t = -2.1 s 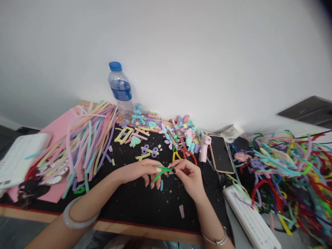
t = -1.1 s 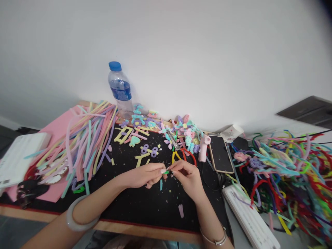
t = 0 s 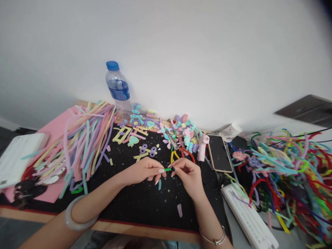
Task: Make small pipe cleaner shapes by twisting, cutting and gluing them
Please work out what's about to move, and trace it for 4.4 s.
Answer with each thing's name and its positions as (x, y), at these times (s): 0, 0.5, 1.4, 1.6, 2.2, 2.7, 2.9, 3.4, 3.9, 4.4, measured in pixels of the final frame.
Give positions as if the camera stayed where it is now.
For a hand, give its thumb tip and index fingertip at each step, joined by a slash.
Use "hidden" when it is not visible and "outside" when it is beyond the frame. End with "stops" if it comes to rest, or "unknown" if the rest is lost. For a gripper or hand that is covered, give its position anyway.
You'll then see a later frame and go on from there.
green pipe cleaner: (168, 169) (169, 168) (168, 169) (168, 168) (168, 164) (165, 163) (166, 168) (166, 176) (164, 180) (168, 173)
left hand: (165, 170)/(165, 179) (164, 168)/(164, 177) (165, 170)/(164, 179) (164, 169)/(164, 178) (163, 167)/(163, 175) (163, 163)/(159, 176) (163, 166)/(161, 176) (164, 173)/(162, 183) (164, 176)/(158, 186) (166, 173)/(163, 184)
right hand: (173, 166)/(175, 172) (169, 171)/(168, 165) (170, 166)/(173, 171) (170, 165)/(173, 170) (171, 163)/(170, 169) (170, 170)/(167, 174) (168, 172)/(167, 170) (166, 177)/(165, 176) (164, 178)/(166, 185) (169, 171)/(171, 182)

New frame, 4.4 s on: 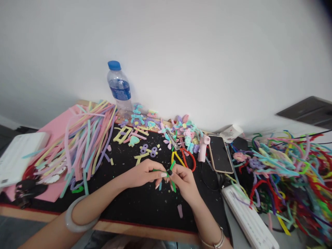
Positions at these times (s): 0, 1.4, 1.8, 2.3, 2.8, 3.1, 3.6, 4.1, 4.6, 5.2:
green pipe cleaner: (169, 174) (170, 170) (170, 167) (163, 163) (161, 167) (161, 164) (166, 171) (164, 175) (163, 175) (165, 170)
left hand: (167, 174)/(164, 184) (165, 170)/(159, 183) (167, 170)/(166, 176) (167, 166)/(165, 166) (166, 165)/(159, 169) (166, 164)/(163, 168) (162, 164)/(167, 165) (167, 169)/(161, 170) (168, 169)/(163, 174) (165, 166)/(164, 168)
right hand: (170, 172)/(172, 183) (170, 169)/(171, 179) (170, 167)/(173, 169) (168, 171)/(167, 168) (162, 178)/(167, 181) (167, 170)/(168, 178) (173, 164)/(174, 172) (170, 168)/(173, 176) (171, 168)/(173, 174) (172, 166)/(173, 172)

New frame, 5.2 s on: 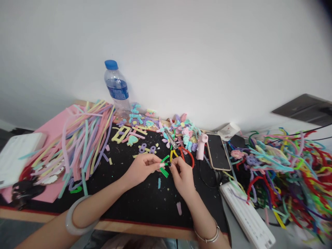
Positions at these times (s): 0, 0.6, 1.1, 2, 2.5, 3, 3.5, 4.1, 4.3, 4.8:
green pipe cleaner: (164, 168) (165, 165) (165, 173) (165, 159) (164, 159) (166, 162) stops
left hand: (164, 165)/(163, 166) (163, 164)/(163, 163) (165, 171)/(162, 165) (162, 161)/(161, 157) (163, 161)/(160, 153) (163, 164)/(163, 167) (163, 168)/(167, 164) (161, 166)/(165, 168) (162, 165)/(165, 165) (162, 164)/(162, 170)
right hand: (171, 164)/(172, 170) (173, 163)/(172, 173) (172, 163)/(173, 169) (167, 167)/(168, 177) (169, 164)/(170, 175) (169, 162)/(170, 159) (170, 160)/(172, 166) (170, 161)/(172, 168) stops

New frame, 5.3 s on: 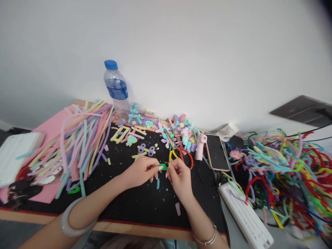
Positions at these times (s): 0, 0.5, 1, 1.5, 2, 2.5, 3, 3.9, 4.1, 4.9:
green pipe cleaner: (163, 167) (162, 166) (161, 170) (162, 174) (160, 177) (158, 181) (156, 184) hidden hidden (151, 202)
left hand: (163, 167)/(157, 176) (161, 165)/(159, 175) (161, 169)/(160, 176) (162, 177)/(159, 185) (160, 173)/(157, 178) (159, 173)/(158, 178) (166, 182)/(161, 193) (163, 177)/(161, 185) (161, 174)/(160, 179) (162, 200)/(156, 204)
right hand: (168, 164)/(170, 171) (167, 162)/(167, 169) (165, 166)/(164, 172) (164, 169)/(166, 172) (166, 168)/(167, 178) (167, 167)/(172, 178) (166, 172)/(167, 186) (168, 168)/(174, 180) (167, 167)/(173, 176) (165, 191)/(167, 202)

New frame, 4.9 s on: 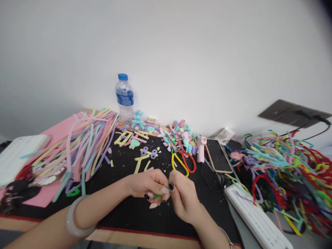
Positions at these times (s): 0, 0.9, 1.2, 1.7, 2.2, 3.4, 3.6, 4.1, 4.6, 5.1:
green pipe cleaner: (158, 196) (170, 173) (168, 168) (161, 152) (156, 146) (158, 148) (158, 148) (158, 149) (158, 150) (161, 152)
scissors with red and yellow handles: (178, 152) (178, 152) (178, 152) (179, 156) (177, 157) (174, 163) (174, 163) (175, 163) (174, 164) (178, 157)
left hand: (170, 190)/(163, 200) (169, 174)/(164, 187) (171, 168)/(167, 180) (163, 154)/(166, 154) (157, 148)/(158, 146) (155, 150)/(156, 155) (154, 150)/(156, 153) (155, 151)/(156, 155) (156, 151)/(157, 155) (160, 154)/(161, 153)
right hand: (172, 184)/(175, 196) (172, 168)/(175, 178) (178, 162)/(178, 170) (188, 169)/(187, 165) (180, 166)/(182, 163) (172, 172)/(179, 167) (173, 172)/(178, 166) (174, 171)/(180, 170) (171, 171)/(181, 174) (181, 162)/(184, 159)

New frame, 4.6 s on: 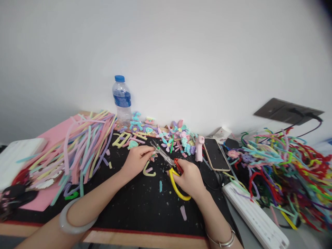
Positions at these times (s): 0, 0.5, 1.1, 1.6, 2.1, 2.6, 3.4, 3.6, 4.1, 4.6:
green pipe cleaner: (157, 150) (159, 152) (167, 164) (166, 164) (168, 158) (163, 158) (135, 157) (136, 156) (136, 157) (135, 161)
scissors with red and yellow handles: (173, 164) (176, 157) stops
left hand: (154, 151)/(156, 155) (158, 154)/(160, 153) (165, 165)/(165, 167) (163, 162)/(157, 173) (155, 151)/(156, 158) (140, 151)/(136, 152) (136, 152)/(135, 155) (135, 150)/(135, 154) (136, 151)/(136, 155) (134, 157)/(131, 162)
right hand: (170, 170)/(179, 173) (179, 161)/(182, 158) (174, 163)/(172, 171) (171, 164)/(168, 171) (174, 162)/(171, 168) (168, 159)/(167, 158) (164, 152)/(161, 158) stops

